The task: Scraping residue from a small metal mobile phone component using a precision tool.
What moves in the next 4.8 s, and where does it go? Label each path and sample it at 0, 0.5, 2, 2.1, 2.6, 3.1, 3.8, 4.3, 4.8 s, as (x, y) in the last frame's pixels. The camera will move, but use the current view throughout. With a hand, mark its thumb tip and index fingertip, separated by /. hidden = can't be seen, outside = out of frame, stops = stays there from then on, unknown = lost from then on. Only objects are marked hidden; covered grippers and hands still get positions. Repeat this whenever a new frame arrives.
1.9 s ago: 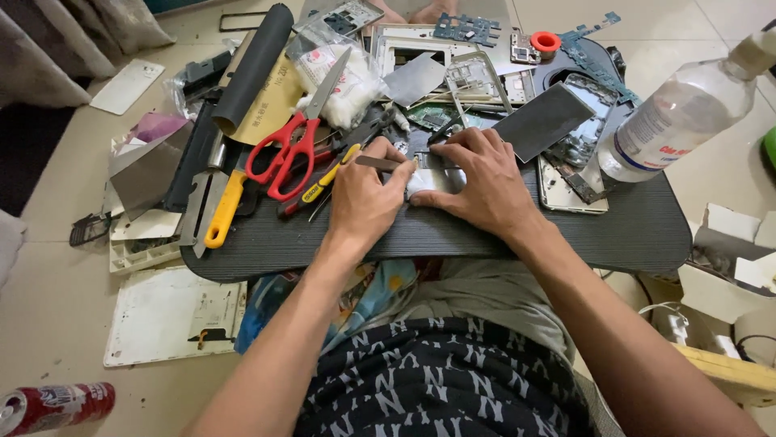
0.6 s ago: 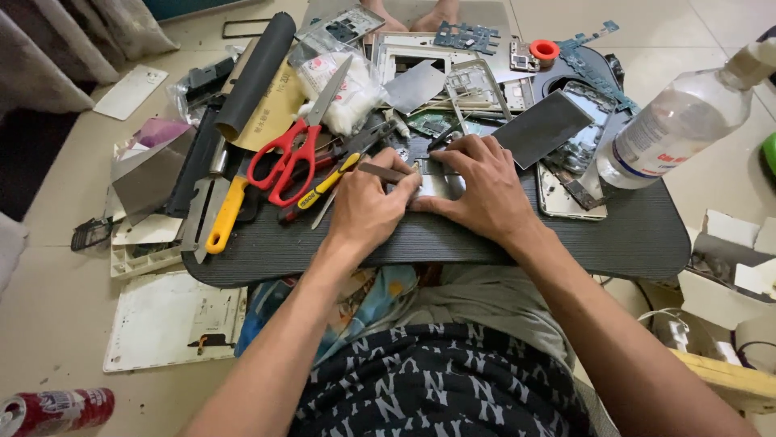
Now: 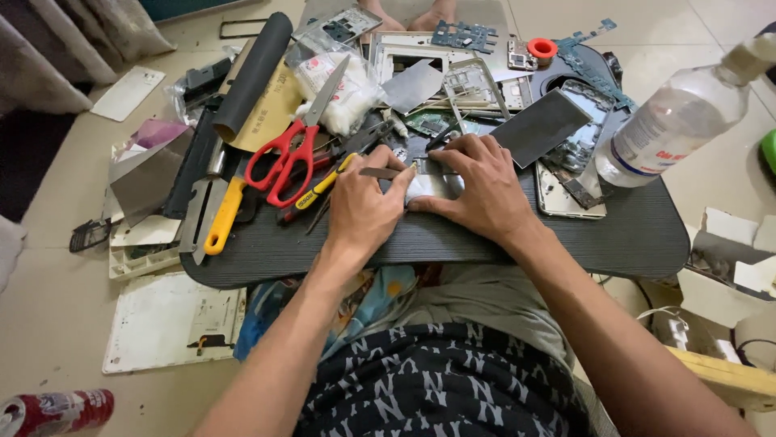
silver metal tweezers: (383, 174) (383, 174) (371, 183) stops
left hand: (411, 175)/(406, 172) (408, 174)/(404, 175) (406, 182)/(399, 180) (409, 187)/(400, 183) (403, 180)/(393, 180) (412, 184)/(402, 183) stops

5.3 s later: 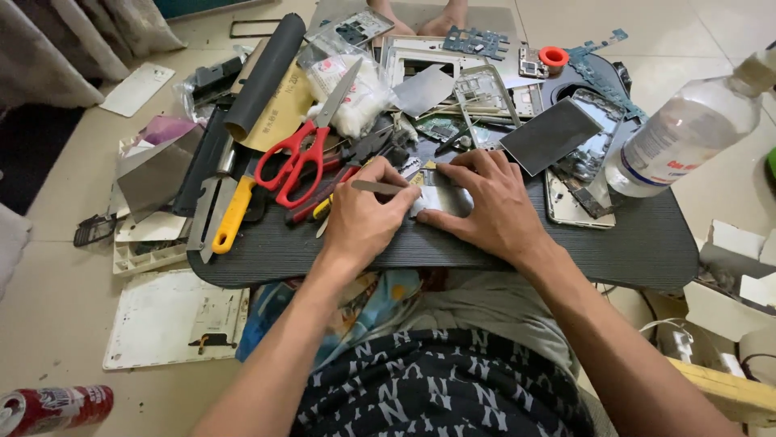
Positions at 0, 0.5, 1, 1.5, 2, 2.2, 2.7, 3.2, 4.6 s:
silver metal tweezers: (381, 187) (412, 225) (399, 208) stops
yellow-handled screwdriver: (323, 206) (323, 206) (323, 206) (370, 179) (373, 183) (349, 195) (346, 189) (340, 193) (340, 193)
left hand: (416, 193)/(405, 191) (420, 208)/(430, 196) (369, 197)/(388, 187) (360, 225)/(354, 205) (368, 225)/(357, 205) (356, 240)/(340, 222) (354, 224)/(344, 212) (354, 215)/(347, 207) (418, 173)/(416, 171)

